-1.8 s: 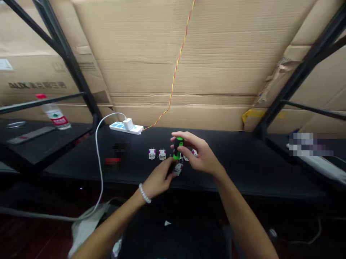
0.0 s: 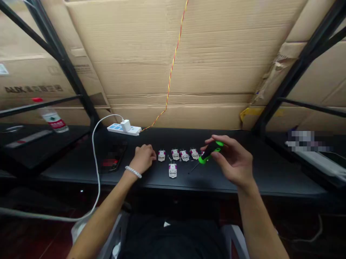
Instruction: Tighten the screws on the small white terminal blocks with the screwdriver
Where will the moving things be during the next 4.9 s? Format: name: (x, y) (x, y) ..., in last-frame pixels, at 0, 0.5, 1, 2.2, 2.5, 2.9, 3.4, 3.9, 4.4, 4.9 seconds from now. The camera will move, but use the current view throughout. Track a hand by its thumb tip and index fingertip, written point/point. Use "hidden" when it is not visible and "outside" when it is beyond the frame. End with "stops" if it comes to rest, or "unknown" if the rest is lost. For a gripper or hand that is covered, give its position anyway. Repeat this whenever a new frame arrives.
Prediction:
left hand: (154, 156)/(155, 160) (151, 162)/(154, 163) (156, 168)/(157, 172) (158, 179)/(160, 181) (159, 171)/(166, 175) (165, 169)/(167, 172) (177, 176)/(178, 177) stops
right hand: (210, 153)/(212, 138) (211, 155)/(213, 138) (209, 156)/(210, 139) (209, 156)/(210, 140) (207, 157)/(209, 140) (208, 157)/(209, 140) (207, 158)/(207, 141) (206, 160)/(207, 143) (208, 161)/(208, 144) (208, 163)/(209, 145)

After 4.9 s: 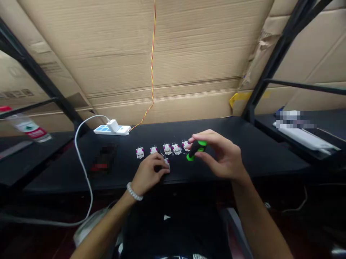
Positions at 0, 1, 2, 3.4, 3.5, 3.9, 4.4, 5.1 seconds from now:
green and black screwdriver: (194, 151) (179, 148) (179, 148) (166, 146) (167, 148) (168, 148) (165, 148) (166, 146)
right hand: (195, 155)/(193, 137) (183, 149)/(182, 129) (183, 149)/(182, 130) (166, 144)/(160, 128) (163, 146)/(161, 135) (164, 149)/(163, 135) (168, 147)/(160, 130) (161, 142)/(159, 131)

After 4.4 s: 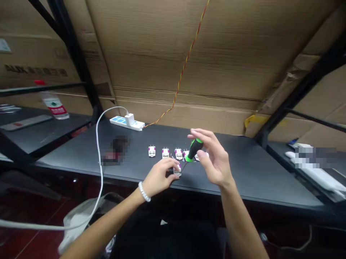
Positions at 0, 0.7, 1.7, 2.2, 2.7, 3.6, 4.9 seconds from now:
right hand: (194, 151)/(191, 133) (187, 145)/(188, 134) (192, 156)/(187, 138) (199, 153)/(193, 134) (198, 150)/(190, 132) (191, 148)/(185, 135) (186, 151)/(186, 133)

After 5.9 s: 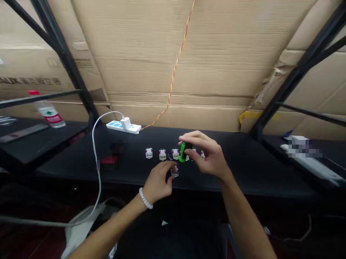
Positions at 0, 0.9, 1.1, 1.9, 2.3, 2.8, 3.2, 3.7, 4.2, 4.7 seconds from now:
green and black screwdriver: (182, 153) (185, 153) (185, 153) (185, 154) (182, 152) (194, 151) (217, 153) (221, 154) stops
white and purple terminal block: (175, 170) (174, 171) (174, 171) (173, 170) (174, 172) (175, 173) (174, 174) (153, 168) (155, 158) (155, 158)
left hand: (170, 176)/(177, 172) (171, 176)/(177, 172) (171, 176)/(177, 171) (170, 176)/(176, 175) (172, 176)/(176, 175) (177, 175)/(178, 171) (171, 176)/(177, 170) (153, 174)/(159, 166) (156, 165)/(157, 152) (155, 164)/(158, 155)
right hand: (185, 152)/(178, 139) (182, 149)/(182, 140) (187, 150)/(182, 135) (179, 157)/(180, 142) (163, 145)/(184, 148) (188, 144)/(188, 139) (222, 136)/(221, 135) (226, 138)/(225, 137) (225, 139)/(223, 139) (224, 140)/(222, 140)

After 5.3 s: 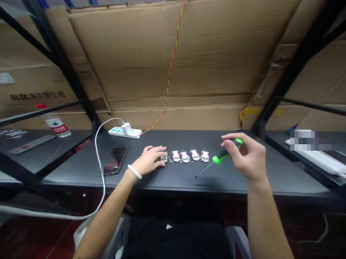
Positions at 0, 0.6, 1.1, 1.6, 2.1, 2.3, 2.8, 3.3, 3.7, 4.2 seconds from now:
green and black screwdriver: (221, 155) (224, 155) (227, 155) (228, 155) (227, 156) (228, 157) (227, 157) (227, 158) (229, 157) (183, 168)
white and purple terminal block: (164, 157) (174, 174) stops
left hand: (164, 164)/(168, 157) (174, 179)/(178, 172) (171, 161)/(173, 164) (165, 164)/(171, 168) (160, 166)/(164, 172) (160, 166)/(162, 173) (161, 168)/(163, 165) (163, 165)/(166, 169) (162, 164)/(163, 169) (168, 163)/(170, 169)
right hand: (223, 140)/(221, 140) (225, 141)/(223, 140) (229, 140)/(227, 140) (229, 140)/(228, 140) (229, 140)/(227, 140) (229, 141)/(227, 140) (227, 141)/(226, 140) (228, 142)/(226, 141) (237, 137)/(232, 138) (170, 168)/(170, 167)

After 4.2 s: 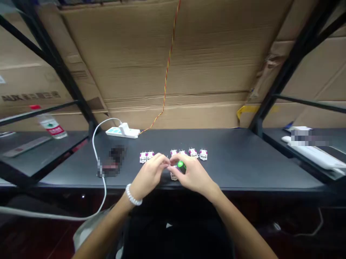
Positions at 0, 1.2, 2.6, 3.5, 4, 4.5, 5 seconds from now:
green and black screwdriver: (181, 167) (184, 162) (184, 164) (183, 173) (181, 175) stops
left hand: (166, 163)/(169, 168) (173, 164)/(172, 162) (167, 166)/(172, 167) (169, 176)/(176, 172) (169, 177)/(177, 174) (170, 179)/(176, 175) (171, 178)/(175, 177)
right hand: (169, 168)/(168, 166) (175, 161)/(174, 163) (175, 167)/(173, 169) (177, 174)/(174, 176) (176, 176)/(174, 178) (177, 176)/(173, 178) (179, 178)/(174, 181)

